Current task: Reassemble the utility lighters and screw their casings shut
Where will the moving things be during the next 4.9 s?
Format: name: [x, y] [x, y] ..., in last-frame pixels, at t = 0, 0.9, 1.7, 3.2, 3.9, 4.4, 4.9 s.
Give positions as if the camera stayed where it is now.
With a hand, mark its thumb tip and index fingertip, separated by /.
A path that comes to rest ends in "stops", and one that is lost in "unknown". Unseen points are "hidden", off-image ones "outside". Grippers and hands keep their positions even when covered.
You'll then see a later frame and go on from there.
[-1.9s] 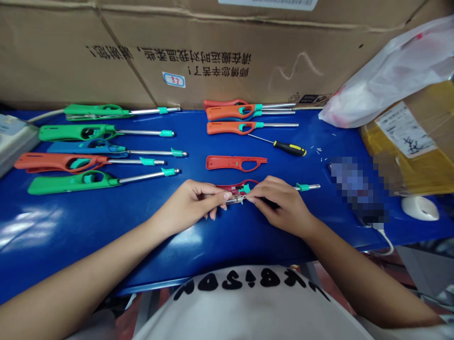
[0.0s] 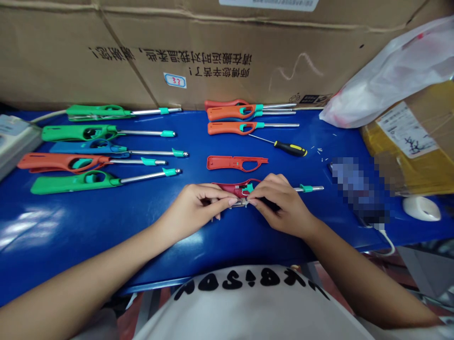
left hand: [237, 203]/[241, 204] [236, 198]/[240, 200] [227, 188]/[231, 191] [223, 193]/[224, 190] [227, 196]/[233, 181] [228, 195]/[232, 178] [220, 185]/[229, 165]
right hand: [250, 200]/[251, 205] [250, 200]/[250, 203] [257, 195]/[251, 192] [280, 186]/[276, 169] [272, 202]/[260, 188] [263, 172]/[253, 169] [267, 162]/[265, 164]

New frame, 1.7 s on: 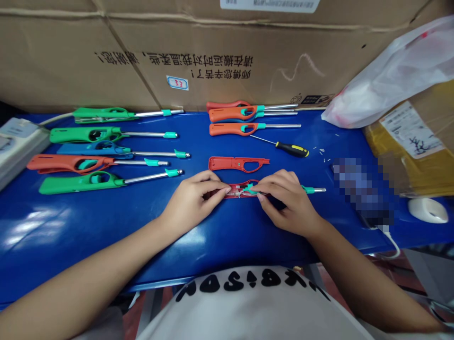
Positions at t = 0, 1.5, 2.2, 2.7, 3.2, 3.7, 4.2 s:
red lighter casing half: [237, 163] [237, 163] [237, 163] [237, 163] [242, 166] [238, 183] [235, 185]
left hand: [229, 189]/[232, 191] [224, 193]/[226, 190] [229, 197]/[234, 181] [230, 196]/[233, 179] [222, 185]/[231, 166] [222, 195]/[226, 181] [220, 198]/[223, 184]
right hand: [259, 195]/[252, 193] [281, 186]/[278, 169] [273, 203]/[262, 188] [265, 172]/[255, 170] [269, 163]/[267, 165] [261, 186]/[256, 171] [253, 192]/[246, 176]

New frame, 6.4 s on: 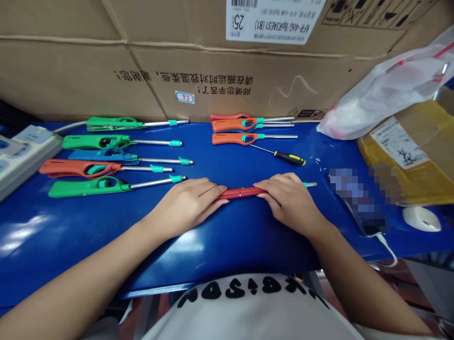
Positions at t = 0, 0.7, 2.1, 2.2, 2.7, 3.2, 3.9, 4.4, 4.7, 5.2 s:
red utility lighter: [241, 194] [237, 198] [243, 190] [243, 188] [242, 190] [243, 192] [241, 197] [239, 182] [239, 185] [240, 188]
left hand: [227, 202]/[228, 190] [232, 209]/[236, 197] [225, 196]/[229, 188] [223, 194]/[227, 187] [225, 181]/[225, 192] [231, 204]/[239, 192] [233, 205]/[238, 195] [223, 184]/[222, 177] [224, 184]/[223, 178] [224, 186]/[223, 181]
right hand: [260, 192]/[255, 188] [249, 200]/[244, 193] [259, 194]/[259, 184] [262, 191]/[261, 180] [257, 195]/[255, 179] [257, 197]/[250, 185] [250, 199]/[248, 195] [261, 186]/[260, 177] [259, 190]/[258, 184] [263, 190]/[263, 191]

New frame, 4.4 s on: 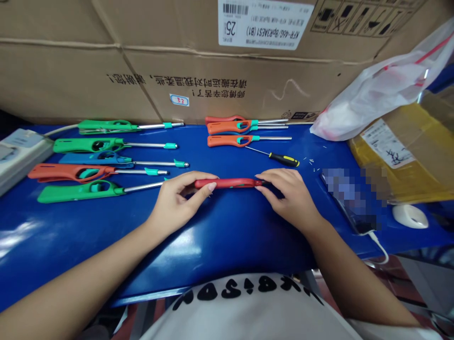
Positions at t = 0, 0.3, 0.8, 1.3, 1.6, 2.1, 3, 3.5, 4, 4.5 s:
red utility lighter: [234, 184] [234, 186] [235, 190] [227, 207] [219, 202] [227, 217] [230, 210] [236, 198] [233, 197] [243, 197]
left hand: [218, 186]/[217, 180] [219, 186]/[218, 180] [219, 188]/[218, 184] [231, 213]/[232, 206] [227, 206]/[230, 202] [238, 222]/[234, 221] [239, 218]/[236, 209] [225, 207]/[228, 196] [232, 208]/[231, 194] [229, 209]/[232, 197]
right hand: [256, 188]/[255, 178] [254, 191]/[253, 185] [258, 191]/[259, 192] [240, 209]/[237, 199] [274, 198]/[268, 188] [249, 215]/[241, 214] [250, 209]/[239, 205] [256, 204]/[254, 192] [257, 200]/[254, 194] [266, 194]/[265, 193]

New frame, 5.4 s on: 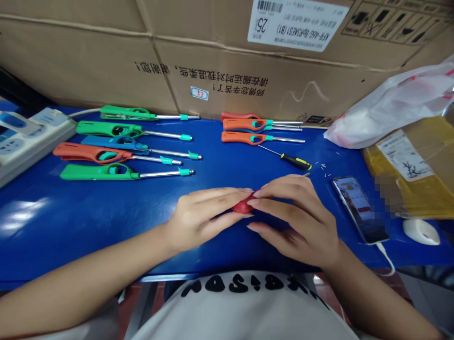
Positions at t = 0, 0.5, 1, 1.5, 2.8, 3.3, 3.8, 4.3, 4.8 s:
red utility lighter: [244, 205] [236, 204] [236, 200] [235, 202] [251, 190] [256, 186] [258, 191] [258, 188] [256, 187]
black and yellow screwdriver: [287, 159] [287, 159] [287, 159] [287, 159] [287, 159] [288, 158] [279, 165] [291, 178] [291, 185]
left hand: [244, 214]/[258, 200] [238, 208]/[244, 200] [237, 207]/[247, 198] [236, 207]/[241, 199] [234, 191]/[234, 180] [235, 193]/[237, 178] [231, 195]/[238, 183] stops
right hand: [252, 223]/[252, 208] [239, 208]/[234, 207] [237, 207]/[231, 201] [238, 202]/[236, 207] [256, 192]/[258, 176] [295, 168]/[291, 153] [286, 174]/[280, 163] [289, 183]/[285, 171] [286, 186]/[278, 179]

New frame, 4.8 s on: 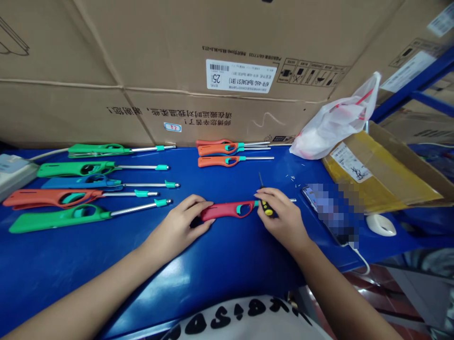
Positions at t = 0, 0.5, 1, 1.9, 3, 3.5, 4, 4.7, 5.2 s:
red utility lighter: [231, 210] [231, 208] [235, 209] [224, 218] stops
black and yellow screwdriver: [265, 202] [280, 198] [284, 197] [246, 203] [236, 202] [230, 201] [229, 199] [224, 203] [250, 190]
tiny metal screw: hidden hidden hidden [207, 208] [206, 201] [205, 197] [204, 197] [202, 196] [217, 204]
left hand: [211, 218]/[217, 206] [211, 217]/[214, 206] [213, 221]/[219, 206] [211, 216]/[214, 202] [197, 197]/[198, 191] [195, 197]/[194, 189] [194, 198]/[192, 191] [191, 195]/[189, 190] [188, 187]/[195, 198]
right hand: [261, 204]/[253, 198] [276, 197]/[269, 193] [279, 192]/[274, 188] [269, 186]/[260, 193] [259, 190]/[252, 194] [253, 194]/[248, 193] [246, 198]/[244, 190] [236, 207]/[241, 195] [280, 174]/[264, 176]

